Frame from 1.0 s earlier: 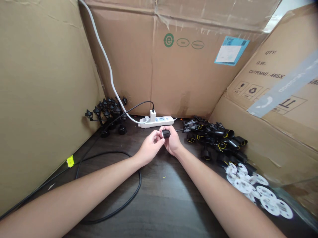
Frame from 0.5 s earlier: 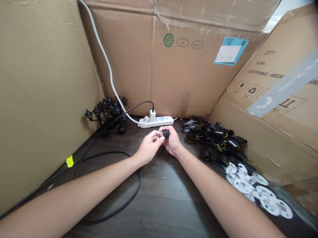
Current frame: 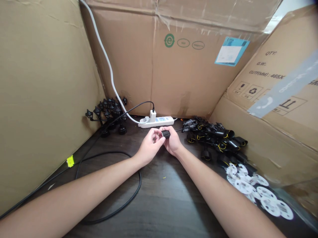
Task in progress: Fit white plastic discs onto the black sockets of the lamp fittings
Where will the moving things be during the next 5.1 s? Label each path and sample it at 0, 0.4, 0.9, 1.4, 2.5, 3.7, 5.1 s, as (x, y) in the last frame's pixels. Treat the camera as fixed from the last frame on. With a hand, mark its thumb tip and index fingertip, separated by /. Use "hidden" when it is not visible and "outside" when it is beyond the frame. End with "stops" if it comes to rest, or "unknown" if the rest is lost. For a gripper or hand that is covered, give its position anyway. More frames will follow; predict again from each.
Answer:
left hand: (165, 138)/(161, 136) (167, 140)/(166, 137) (167, 141)/(168, 137) (167, 137)/(164, 137) (160, 134)/(155, 140) (164, 135)/(160, 137) (166, 135)/(163, 137)

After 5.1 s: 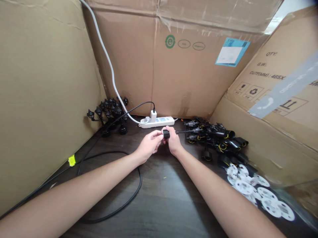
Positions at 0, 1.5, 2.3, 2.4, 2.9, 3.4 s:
left hand: (166, 135)/(164, 137) (160, 131)/(159, 133) (162, 135)/(158, 131) (162, 136)/(158, 131) (162, 132)/(156, 130) (159, 132)/(156, 132)
right hand: (166, 126)/(164, 135) (159, 127)/(161, 133) (159, 130)/(161, 137) (159, 129)/(160, 136) (159, 128)/(160, 136) (157, 128)/(160, 137)

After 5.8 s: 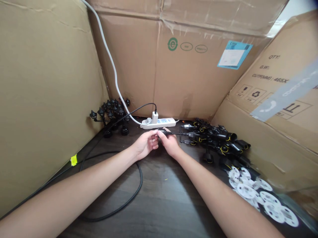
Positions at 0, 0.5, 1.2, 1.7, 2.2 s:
left hand: (159, 130)/(157, 134) (161, 131)/(156, 136) (165, 133)/(160, 138) (167, 137)/(164, 142) (166, 134)/(159, 138)

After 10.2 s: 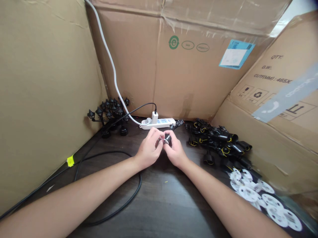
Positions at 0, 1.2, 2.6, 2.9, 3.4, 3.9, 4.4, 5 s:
white plastic disc: (166, 140) (166, 141) (167, 140) (167, 140) (166, 139) (166, 136) (164, 134) (164, 137)
left hand: (161, 141)/(163, 141) (162, 141)/(164, 142) (165, 139)/(167, 135) (165, 139)/(166, 136) (165, 138)/(164, 136) (165, 138)/(165, 139) (165, 138)/(166, 136) (166, 141)/(165, 140)
right hand: (163, 144)/(163, 138) (163, 144)/(162, 138) (168, 142)/(164, 137) (166, 141)/(164, 137) (166, 143)/(163, 136) (166, 141)/(165, 131) (167, 139)/(165, 128) (167, 138)/(164, 133)

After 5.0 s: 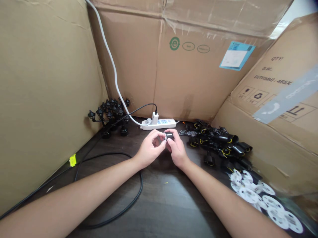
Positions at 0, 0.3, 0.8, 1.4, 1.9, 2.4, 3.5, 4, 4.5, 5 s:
white plastic disc: (165, 138) (166, 137) (162, 133) (162, 136) (162, 136) (161, 135) (161, 136) (159, 136) (157, 137) (157, 138)
left hand: (166, 142)/(166, 140) (166, 143)/(166, 141) (166, 139)/(163, 138) (166, 137)/(164, 136) (165, 136)/(163, 136) (165, 136)/(163, 136) (165, 136)/(162, 137) (163, 136)/(160, 137) (162, 136)/(158, 138) (161, 133)/(158, 138)
right hand: (167, 139)/(165, 134) (168, 138)/(165, 135) (166, 139)/(165, 131) (163, 140)/(162, 132) (164, 139)/(162, 133) (163, 142)/(162, 133) (163, 140)/(162, 133) (162, 142)/(161, 133) stops

